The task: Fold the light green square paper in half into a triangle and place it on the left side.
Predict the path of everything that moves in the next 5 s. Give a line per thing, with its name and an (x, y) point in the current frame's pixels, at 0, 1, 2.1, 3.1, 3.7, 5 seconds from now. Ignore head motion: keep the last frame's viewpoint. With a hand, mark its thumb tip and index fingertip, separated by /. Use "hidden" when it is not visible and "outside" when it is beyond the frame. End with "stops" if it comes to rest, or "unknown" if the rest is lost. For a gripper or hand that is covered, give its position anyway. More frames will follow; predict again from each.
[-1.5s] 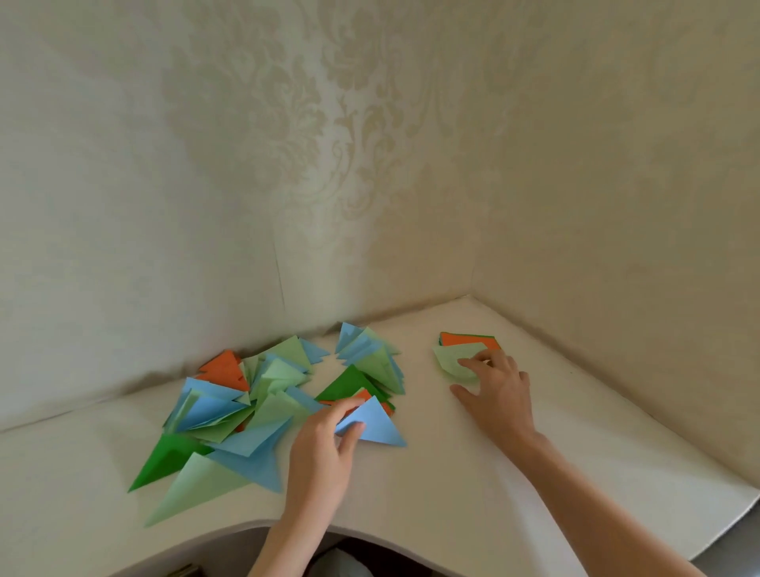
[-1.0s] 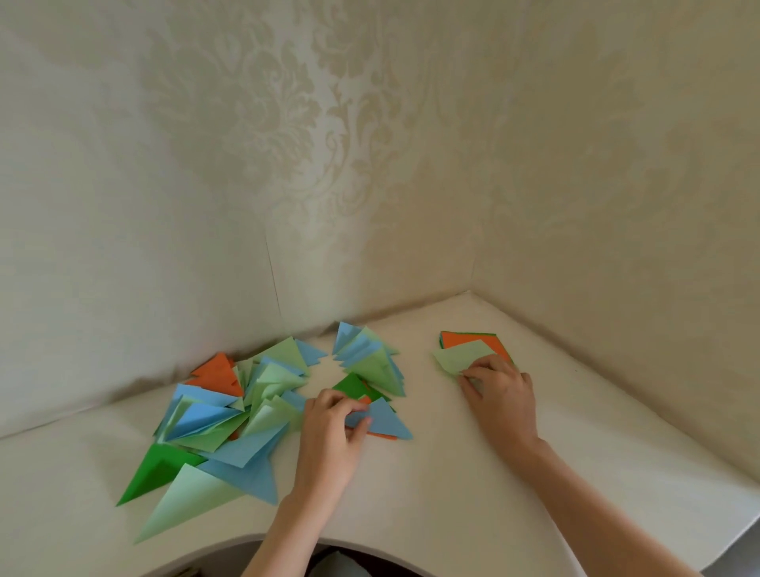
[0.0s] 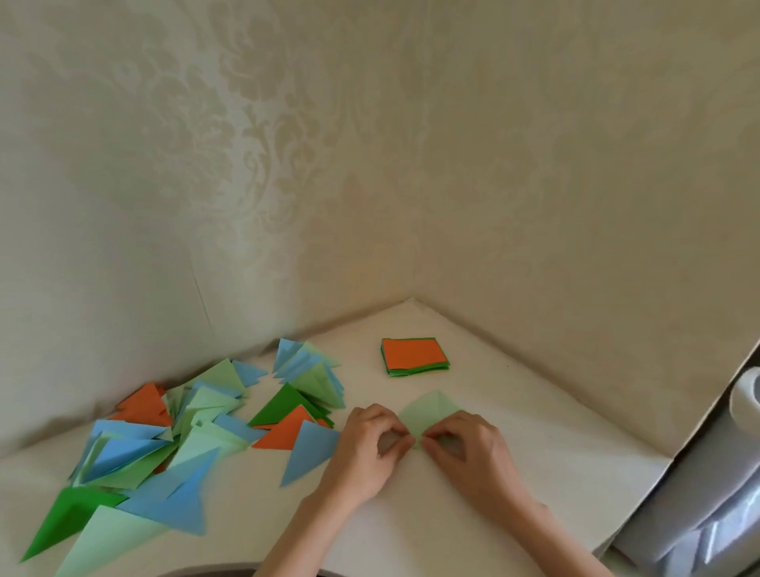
light green square paper: (429, 415) (425, 418) (416, 427) (412, 426) (420, 427) (408, 423)
left hand: (414, 434)/(410, 434) (384, 440)/(409, 426) (405, 436)/(406, 436) (397, 432)/(402, 417) (413, 440)/(413, 415) (417, 421)/(400, 396)
right hand: (424, 439)/(425, 438) (422, 441)/(427, 439) (426, 449)/(437, 453) (429, 443)/(432, 423) (431, 415)/(430, 396) (424, 418)/(433, 428)

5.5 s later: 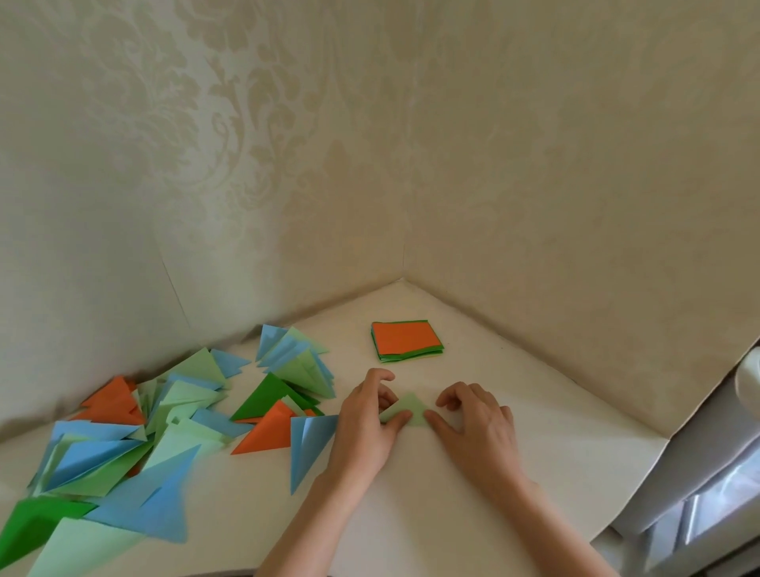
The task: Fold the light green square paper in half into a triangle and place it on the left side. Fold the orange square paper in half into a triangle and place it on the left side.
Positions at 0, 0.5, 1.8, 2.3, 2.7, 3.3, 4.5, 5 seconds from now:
light green square paper: (407, 410) (407, 410) (411, 407) (371, 424) (307, 453) (283, 464) (257, 461) (257, 461)
left hand: (408, 410)/(395, 379) (410, 410)/(400, 387) (415, 409)/(394, 386) (350, 426)/(352, 428) (291, 458)/(286, 459) (274, 473)/(264, 450) (374, 396)/(377, 385) (369, 397)/(376, 388)
right hand: (428, 410)/(442, 406) (427, 407)/(438, 405) (437, 409)/(436, 401) (444, 399)/(439, 403) (350, 421)/(345, 394) (357, 417)/(345, 410) (401, 370)/(402, 359) (394, 367)/(395, 368)

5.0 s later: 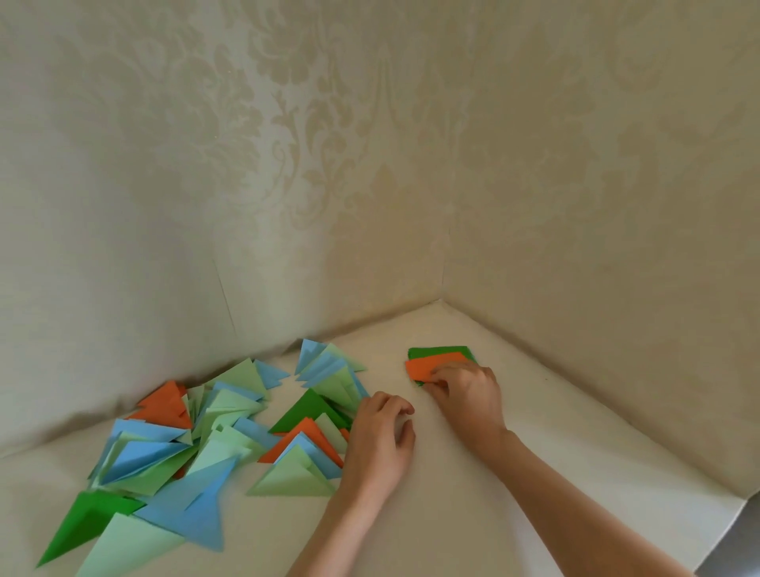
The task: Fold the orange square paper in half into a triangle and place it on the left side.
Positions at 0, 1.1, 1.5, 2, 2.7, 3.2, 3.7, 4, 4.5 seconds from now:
orange square paper: (433, 366) (478, 418) (478, 421) (481, 420) (477, 418) (472, 422) (475, 426) (477, 428) (481, 431)
left hand: (405, 421)/(412, 412) (467, 428)/(471, 412) (458, 430)/(469, 413) (437, 438)/(466, 413) (459, 432)/(469, 432) (470, 429)/(464, 408) (458, 429)/(460, 405) (445, 427)/(458, 416) (473, 448)/(480, 434)
right hand: (431, 391)/(431, 392) (468, 431)/(474, 420) (474, 439)/(474, 420) (475, 439)/(484, 445) (489, 438)/(483, 439) (477, 436)/(492, 448) (478, 438)/(481, 410) (484, 443)/(483, 413) (518, 421)/(500, 404)

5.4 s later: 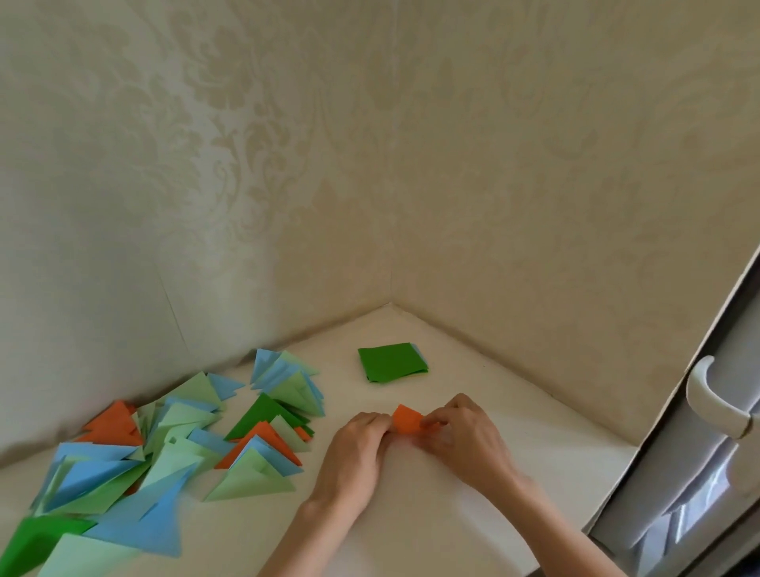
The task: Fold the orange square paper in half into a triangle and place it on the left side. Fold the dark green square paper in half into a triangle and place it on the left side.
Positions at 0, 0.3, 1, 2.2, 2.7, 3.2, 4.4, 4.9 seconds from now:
orange square paper: (407, 421) (403, 418) (402, 421) (400, 422) (404, 420) (290, 458) (268, 423) (258, 425)
left hand: (390, 430)/(401, 428) (385, 422)/(388, 415) (383, 419)/(389, 407) (368, 420)/(379, 408) (394, 417)/(399, 410) (283, 459)/(278, 442) (250, 433)/(261, 404) (364, 399)/(364, 375)
right hand: (415, 433)/(416, 419) (415, 419)/(418, 422) (411, 417)/(424, 406) (419, 416)/(423, 406) (416, 413)/(423, 408) (424, 414)/(425, 408) (316, 403)/(323, 375) (403, 381)/(411, 341)

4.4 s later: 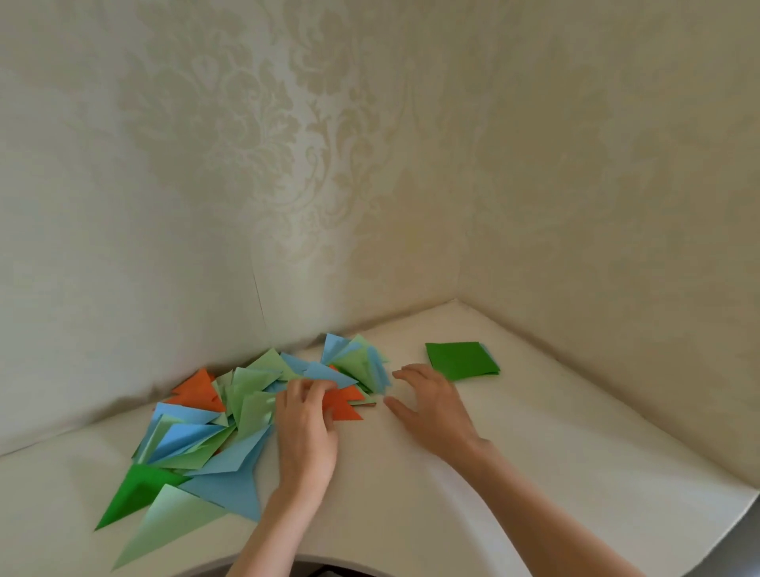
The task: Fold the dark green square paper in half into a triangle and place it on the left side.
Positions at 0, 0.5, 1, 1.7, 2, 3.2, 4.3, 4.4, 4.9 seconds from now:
dark green square paper: (461, 359) (469, 350) (490, 349) (461, 400) (461, 401) (454, 405) (456, 415) stops
left hand: (322, 414)/(334, 387) (434, 395)/(435, 371) (457, 377)/(455, 356) (426, 426)/(441, 415) (441, 424)/(445, 427) (426, 434)/(442, 411) (450, 424)/(442, 407) (454, 426)/(442, 405) (431, 425)/(436, 410)
right hand: (387, 393)/(393, 366) (474, 381)/(485, 341) (493, 367)/(486, 360) (455, 431)/(448, 433) (451, 428)/(452, 431) (450, 428)/(456, 431) (463, 435)/(479, 445) (462, 437)/(480, 446) (469, 438)/(481, 427)

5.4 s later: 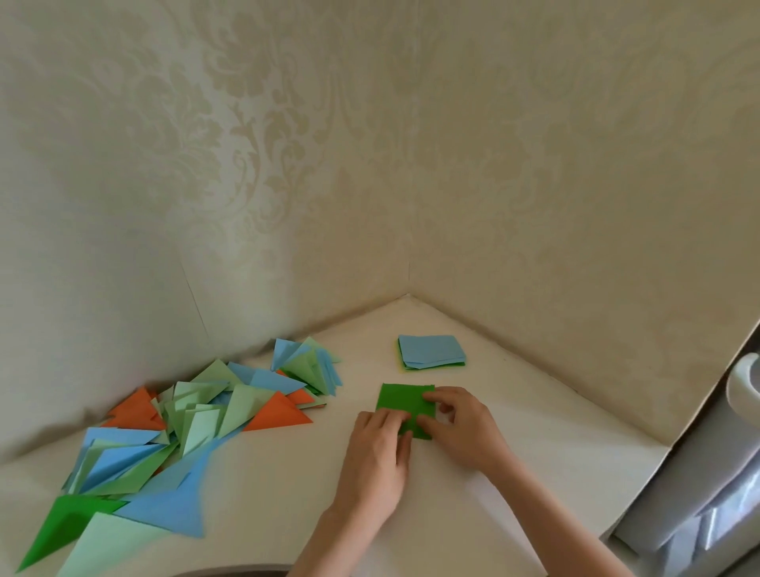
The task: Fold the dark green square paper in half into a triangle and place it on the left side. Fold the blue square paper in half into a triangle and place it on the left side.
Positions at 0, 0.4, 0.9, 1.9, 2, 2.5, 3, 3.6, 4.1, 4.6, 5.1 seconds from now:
dark green square paper: (407, 407) (402, 426) (390, 417) (388, 419) (388, 419) (392, 416) (362, 422) (297, 427) (287, 424) stops
blue square paper: (431, 351) (431, 351) (431, 351) (431, 351) (431, 351) (431, 351) (431, 351) (427, 350) (427, 353) (439, 390) (435, 390)
left hand: (405, 433)/(408, 420) (415, 456)/(399, 430) (377, 430)/(371, 423) (357, 427)/(361, 416) (352, 429)/(360, 419) (388, 411)/(371, 393) (350, 427)/(351, 407) (282, 431)/(278, 408) (338, 419)/(345, 396) (419, 420)/(420, 396) (425, 405)/(421, 391)
right hand: (422, 416)/(423, 390) (435, 413)/(415, 398) (415, 416)/(413, 415) (410, 410)/(420, 402) (415, 410)/(420, 405) (418, 408)/(418, 403) (425, 398)/(425, 407) (409, 366)/(417, 347) (416, 375)/(413, 374) (426, 416)/(425, 419) (430, 411)/(434, 395)

